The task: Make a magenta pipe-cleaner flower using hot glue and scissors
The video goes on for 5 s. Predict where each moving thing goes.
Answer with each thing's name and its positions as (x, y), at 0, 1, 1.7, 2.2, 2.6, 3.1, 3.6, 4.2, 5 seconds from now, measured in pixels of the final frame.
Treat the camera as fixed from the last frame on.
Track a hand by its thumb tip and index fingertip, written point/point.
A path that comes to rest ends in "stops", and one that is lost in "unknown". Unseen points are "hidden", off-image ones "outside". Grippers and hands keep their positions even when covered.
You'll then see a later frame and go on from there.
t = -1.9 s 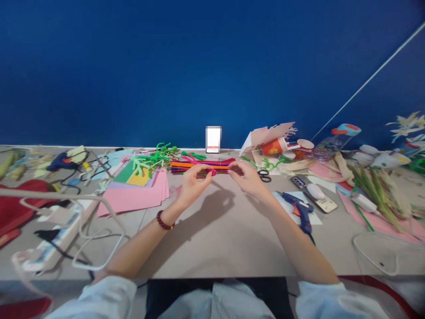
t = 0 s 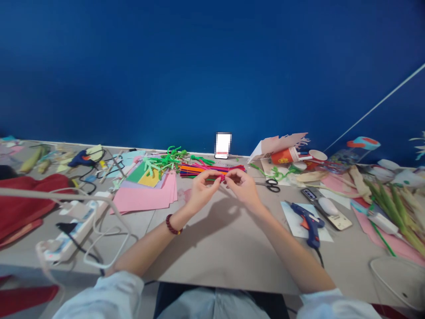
right hand: (225, 179)/(226, 179) (227, 179)/(225, 177) (228, 182)/(223, 183) (226, 185)/(220, 184) (224, 189)/(219, 186) (225, 186)/(220, 186) (227, 179)/(226, 178) (226, 180)/(223, 176) (226, 182)/(223, 173)

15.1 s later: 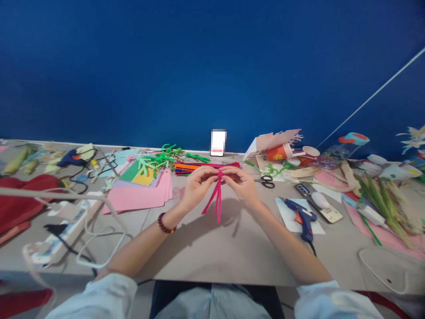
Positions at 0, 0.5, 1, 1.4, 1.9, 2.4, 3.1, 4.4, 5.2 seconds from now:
left hand: (218, 178)/(219, 173) (219, 177)/(221, 176) (218, 180)/(222, 180) (221, 179)/(224, 178) (219, 181)/(221, 180) (217, 180)/(219, 180) (216, 182)/(219, 183) (218, 180)/(220, 179) (217, 183)/(219, 183)

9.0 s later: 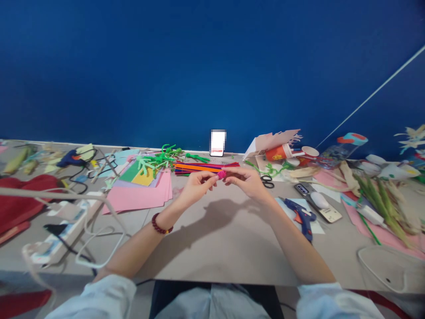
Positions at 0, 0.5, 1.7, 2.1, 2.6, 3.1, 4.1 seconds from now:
left hand: (219, 177)/(219, 181) (222, 181)/(220, 188) (221, 182)/(223, 187) (223, 181)/(222, 185) (221, 183)/(225, 187) (221, 184)/(225, 188) (223, 181)/(222, 186)
right hand: (226, 179)/(221, 168) (225, 178)/(221, 174) (224, 179)/(221, 183) (224, 177)/(220, 171) (224, 183)/(220, 179) (223, 183)/(220, 180) (226, 182)/(220, 172)

